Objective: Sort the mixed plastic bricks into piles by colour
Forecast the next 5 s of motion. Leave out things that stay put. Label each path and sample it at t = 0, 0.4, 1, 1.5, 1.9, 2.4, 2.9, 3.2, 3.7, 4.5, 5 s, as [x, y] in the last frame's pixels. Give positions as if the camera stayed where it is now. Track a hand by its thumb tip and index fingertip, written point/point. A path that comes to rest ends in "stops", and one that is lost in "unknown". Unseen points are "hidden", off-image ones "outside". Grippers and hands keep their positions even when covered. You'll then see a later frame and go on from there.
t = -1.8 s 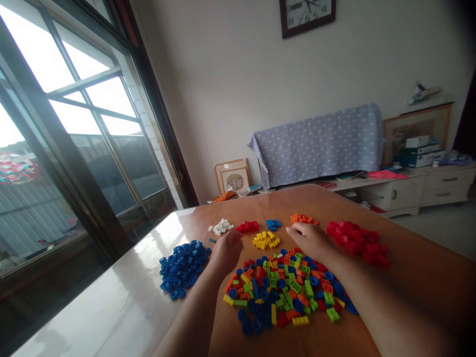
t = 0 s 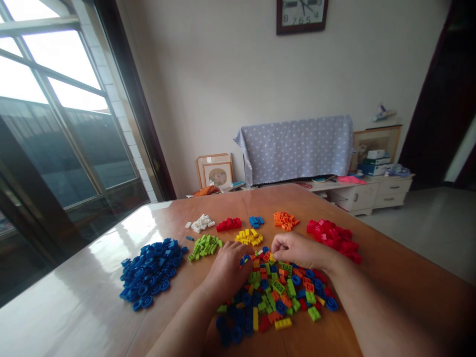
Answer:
small lime green brick: [272, 257] [250, 262] hidden hidden hidden hidden hidden hidden hidden hidden hidden
left hand: [251, 262]/[256, 258] [258, 262]/[258, 258] [232, 249]/[231, 244] [229, 253]/[233, 251] [229, 252]/[233, 249] [232, 250]/[233, 247] [233, 249]/[237, 242] [235, 251]/[241, 247] [239, 252]/[245, 251] [243, 256]/[250, 255] [246, 257]/[253, 255]
right hand: [274, 259]/[274, 257] [261, 253]/[263, 254] [267, 235]/[269, 241] [269, 232]/[272, 239] [271, 231]/[273, 238] [271, 231]/[275, 239] [284, 266]/[282, 262] [294, 268]/[289, 265] [285, 262]/[285, 259] [286, 271]/[286, 269] [284, 268]/[285, 267]

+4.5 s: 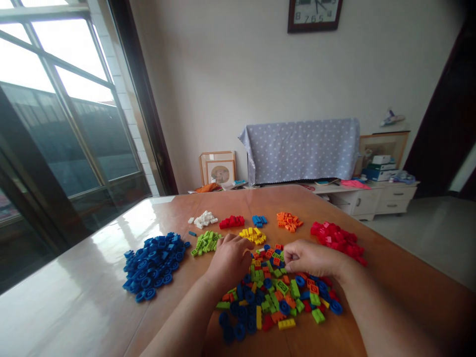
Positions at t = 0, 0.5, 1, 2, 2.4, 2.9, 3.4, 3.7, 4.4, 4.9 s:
small lime green brick: hidden hidden hidden hidden hidden [269, 266] [270, 262] [269, 258] [263, 252] [253, 247]
left hand: [247, 253]/[255, 253] [251, 255]/[258, 253] [259, 262]/[263, 261] [219, 236]/[220, 233] [247, 259]/[252, 257] [248, 269]/[254, 266] [250, 274]/[254, 269] [251, 277]/[254, 268] [252, 259]/[254, 260] [261, 252]/[256, 257]
right hand: [290, 271]/[290, 269] [289, 268]/[289, 267] [267, 255]/[268, 259] [273, 248]/[277, 251] [280, 294]/[278, 279] [278, 272]/[270, 264] [274, 272]/[269, 262] [273, 266]/[270, 257] [268, 261]/[260, 252] [260, 261]/[254, 249]

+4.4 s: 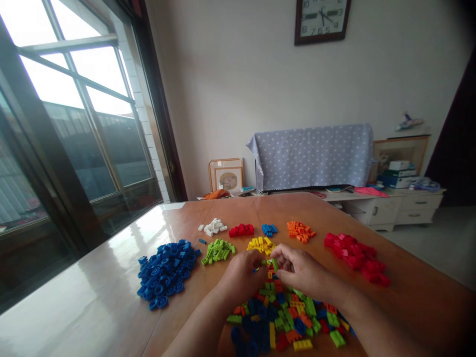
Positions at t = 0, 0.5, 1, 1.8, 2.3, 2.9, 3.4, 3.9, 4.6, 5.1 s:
small lime green brick: [274, 264] [264, 258] [218, 240] hidden hidden hidden hidden hidden hidden hidden
left hand: [264, 271]/[266, 272] [274, 264]/[268, 269] [219, 245]/[217, 248] [208, 245]/[209, 239] [210, 245]/[215, 241] [211, 259]/[209, 257] [211, 252]/[209, 248] [210, 258]/[212, 259] [254, 283]/[259, 282] [258, 293]/[264, 294]
right hand: [280, 274]/[272, 264] [272, 273]/[266, 260] [280, 257]/[277, 253] [282, 254]/[280, 255] [283, 254]/[280, 256] [283, 253]/[282, 256] [284, 253]/[282, 257] [285, 253]/[282, 256] [283, 278]/[281, 282] [285, 280]/[287, 287]

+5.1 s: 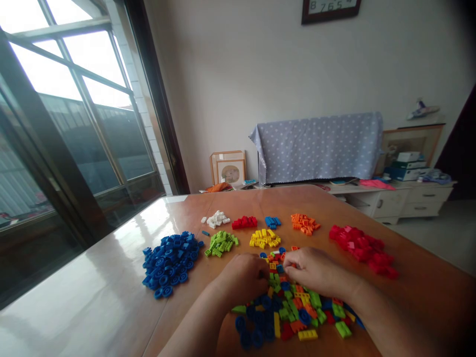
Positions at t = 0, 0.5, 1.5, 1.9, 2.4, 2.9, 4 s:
narrow lime green brick: hidden hidden hidden [285, 263] [286, 257] [276, 251] [213, 234]
left hand: [262, 284]/[268, 284] [264, 282]/[265, 285] [266, 276]/[266, 277] [235, 249]/[237, 252] [210, 245]/[212, 245] [267, 255]/[266, 253] [212, 239]/[212, 243]
right hand: [290, 271]/[292, 278] [285, 273]/[289, 278] [280, 268]/[281, 271] [284, 255]/[282, 257] [287, 250]/[283, 251] [280, 248]/[277, 249] [284, 247]/[281, 250]

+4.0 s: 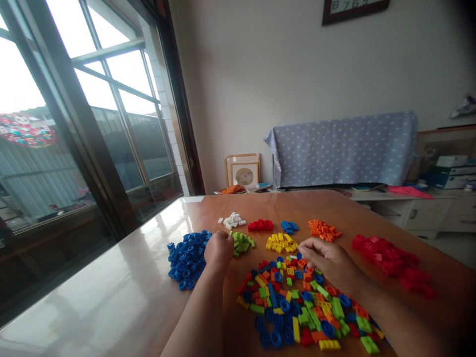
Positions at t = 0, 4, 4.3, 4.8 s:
left hand: [230, 239]/[230, 242] [257, 226]/[254, 225] [278, 255]/[279, 255] [248, 232]/[250, 230]

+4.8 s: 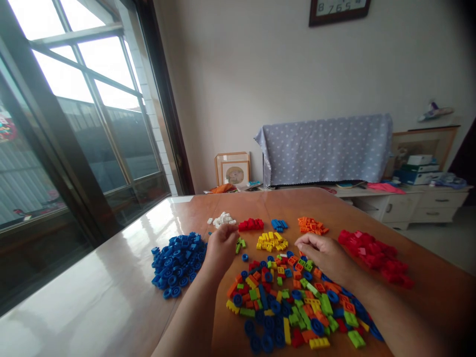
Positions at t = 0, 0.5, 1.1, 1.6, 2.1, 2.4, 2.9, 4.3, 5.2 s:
round blue brick: [245, 258] [237, 249] [229, 241] [211, 288] outside outside hidden hidden hidden
left hand: [238, 234]/[240, 231] [247, 260]/[247, 257] [235, 243]/[235, 237] [226, 261]/[227, 255] [186, 309]/[190, 297] [163, 312]/[166, 298] [183, 288]/[187, 275] [231, 308]/[231, 295] [186, 281]/[190, 270]
right hand: [300, 246]/[299, 252] [299, 247]/[299, 254] [304, 241]/[302, 246] [324, 230]/[319, 232] [377, 286]/[371, 295] [392, 301]/[386, 310] [389, 298]/[382, 303] [377, 297]/[374, 307] [373, 293]/[374, 307]

